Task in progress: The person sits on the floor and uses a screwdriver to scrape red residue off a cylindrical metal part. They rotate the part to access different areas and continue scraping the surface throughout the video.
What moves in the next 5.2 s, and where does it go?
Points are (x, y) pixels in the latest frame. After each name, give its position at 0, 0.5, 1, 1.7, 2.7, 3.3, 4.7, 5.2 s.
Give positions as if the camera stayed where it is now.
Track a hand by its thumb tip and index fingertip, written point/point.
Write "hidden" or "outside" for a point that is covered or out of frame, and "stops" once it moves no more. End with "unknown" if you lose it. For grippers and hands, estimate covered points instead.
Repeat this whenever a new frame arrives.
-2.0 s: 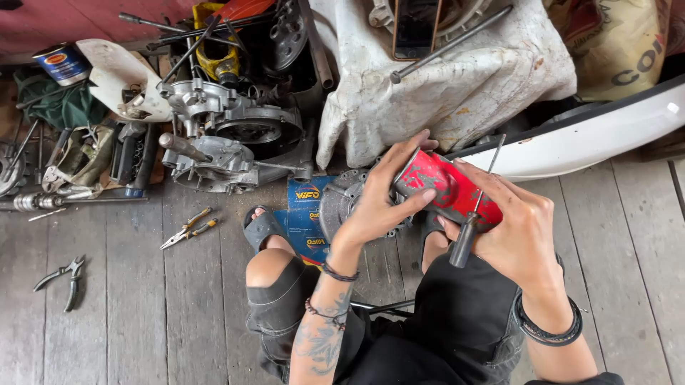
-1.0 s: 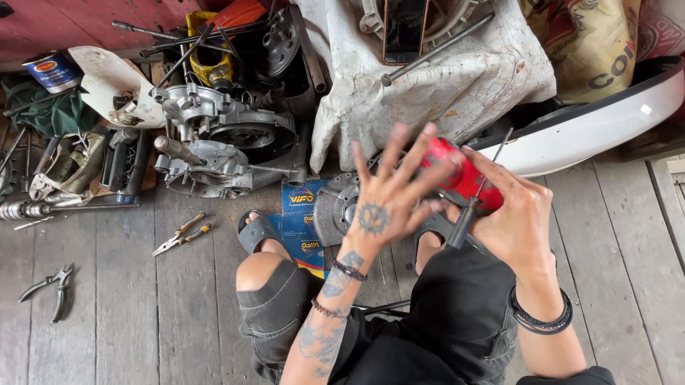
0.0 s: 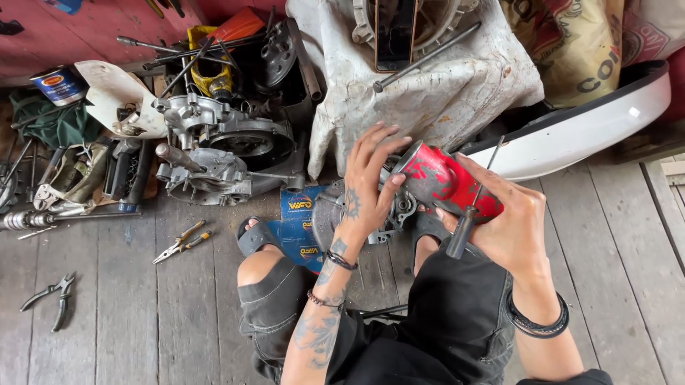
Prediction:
red-painted cylindrical metal part: (447, 184) (441, 182) (444, 178) (423, 192) (450, 191) (446, 198) (409, 192) (410, 193)
dark-handled screwdriver: (471, 209) (464, 205) (473, 197) (437, 216) (485, 212) (538, 218) (446, 243) (445, 242)
left hand: (404, 177)/(409, 137) (411, 174)/(393, 149) (404, 166)/(401, 177) (397, 157)/(380, 182) (386, 157)/(384, 144) (400, 187)/(417, 159) (359, 167)/(386, 150) (362, 166)/(384, 148)
right hand: (444, 214)/(458, 162) (439, 213)/(452, 162) (438, 207)/(455, 151) (418, 212)/(425, 167) (446, 219)/(464, 164) (525, 206)/(524, 135) (403, 206)/(421, 213) (399, 202)/(418, 214)

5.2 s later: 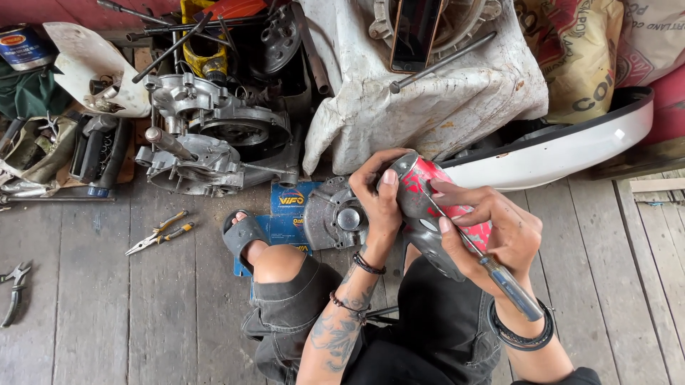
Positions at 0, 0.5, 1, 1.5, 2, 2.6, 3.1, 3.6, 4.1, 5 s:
dark-handled screwdriver: (486, 261) (478, 264) (479, 257) (475, 255) (476, 257) (468, 245) (473, 254) (470, 245) (474, 249) (472, 254)
left hand: (393, 173)/(411, 155) (387, 174)/(407, 157) (392, 174)/(404, 158) (384, 172)/(403, 158) (382, 172)/(401, 159) (381, 172)/(400, 158) (380, 173)/(402, 158) (384, 171)/(402, 157) (382, 172)/(400, 157) (377, 173)/(400, 157)
right hand: (437, 216)/(456, 230) (431, 218)/(451, 239) (432, 212)/(449, 233) (426, 210)/(444, 230) (425, 215)/(445, 234) (422, 203)/(440, 220) (422, 209)/(442, 228) (422, 200)/(441, 218) (421, 204)/(438, 221) (423, 209)/(441, 225)

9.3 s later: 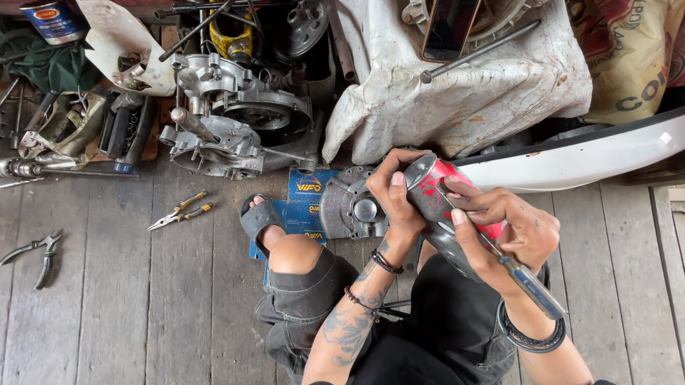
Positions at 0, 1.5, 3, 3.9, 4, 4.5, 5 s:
red-painted cylindrical metal part: (451, 205) (453, 206) (464, 216) (457, 199) stops
dark-handled screwdriver: (505, 259) (497, 252) (564, 266) (503, 271) (501, 274) (507, 267) (511, 272)
left hand: (399, 173)/(429, 155) (405, 173)/(428, 157) (409, 179)/(432, 163) (405, 172)/(434, 157) (412, 173)/(437, 157) stops
right hand: (453, 208)/(470, 228) (445, 200)/(462, 220) (519, 220)/(530, 231) (458, 213)/(481, 244) (457, 216)/(481, 247) (459, 209)/(481, 237) (463, 214)/(488, 241)

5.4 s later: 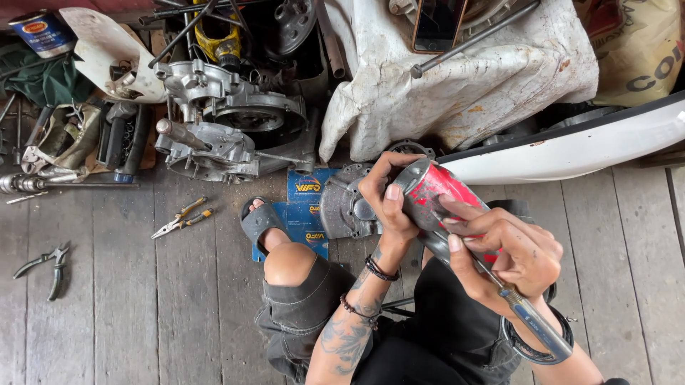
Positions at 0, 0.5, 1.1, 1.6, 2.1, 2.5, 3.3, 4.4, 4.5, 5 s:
red-painted cylindrical metal part: (447, 211) (451, 211) (450, 207) (449, 211) (458, 213) (483, 205) (506, 199) (518, 200) stops
dark-handled screwdriver: (505, 291) (501, 282) (504, 283) (509, 289) (544, 287) (558, 261) (573, 243) (569, 289) (563, 297) (546, 299)
left hand: (397, 185)/(422, 164) (398, 187)/(424, 164) (396, 182)/(425, 162) (395, 184)/(423, 164) (394, 183)/(425, 164) (418, 174)/(446, 143) (433, 150)/(464, 133) (463, 194)/(474, 162) (468, 194)/(475, 163) (458, 195)/(468, 164)
right hand: (453, 228)/(482, 262) (448, 218)/(472, 247) (448, 223)/(474, 254) (455, 228)/(487, 264) (487, 228)/(507, 261) (510, 202)/(532, 226) (521, 189)/(538, 206) (526, 237)/(514, 234) (507, 236)/(512, 233) (484, 235)/(509, 247)

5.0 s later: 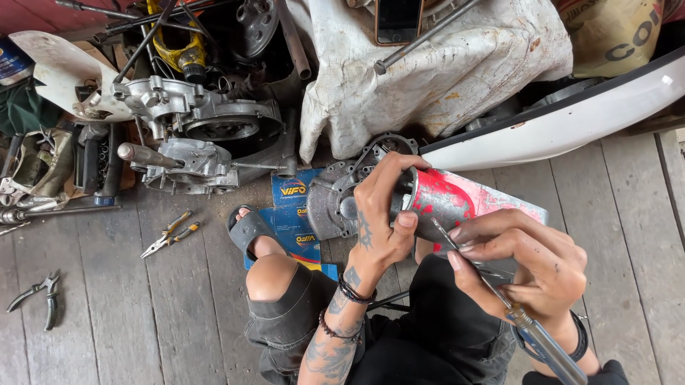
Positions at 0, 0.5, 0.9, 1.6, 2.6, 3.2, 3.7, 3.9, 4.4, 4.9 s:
dark-handled screwdriver: (513, 310) (514, 310) (516, 304) (524, 303) (523, 301) (509, 309) (524, 303) (527, 302) (525, 300) (552, 304)
left hand: (406, 216)/(427, 171) (406, 211)/(424, 172) (406, 214)/(422, 174) (403, 213)/(419, 173) (397, 227)/(418, 174) (392, 228)/(418, 174) (393, 227)/(418, 173) (393, 222)/(417, 171) (396, 217)/(418, 171) (466, 227)/(428, 165)
right hand: (449, 245)/(474, 257) (451, 245)/(477, 267) (449, 244)/(477, 269) (457, 245)/(487, 266) (450, 245)/(475, 266) (435, 257)/(464, 272) (453, 242)/(473, 262) (457, 241)/(477, 263) (459, 235)/(480, 259) (472, 246)/(499, 265)

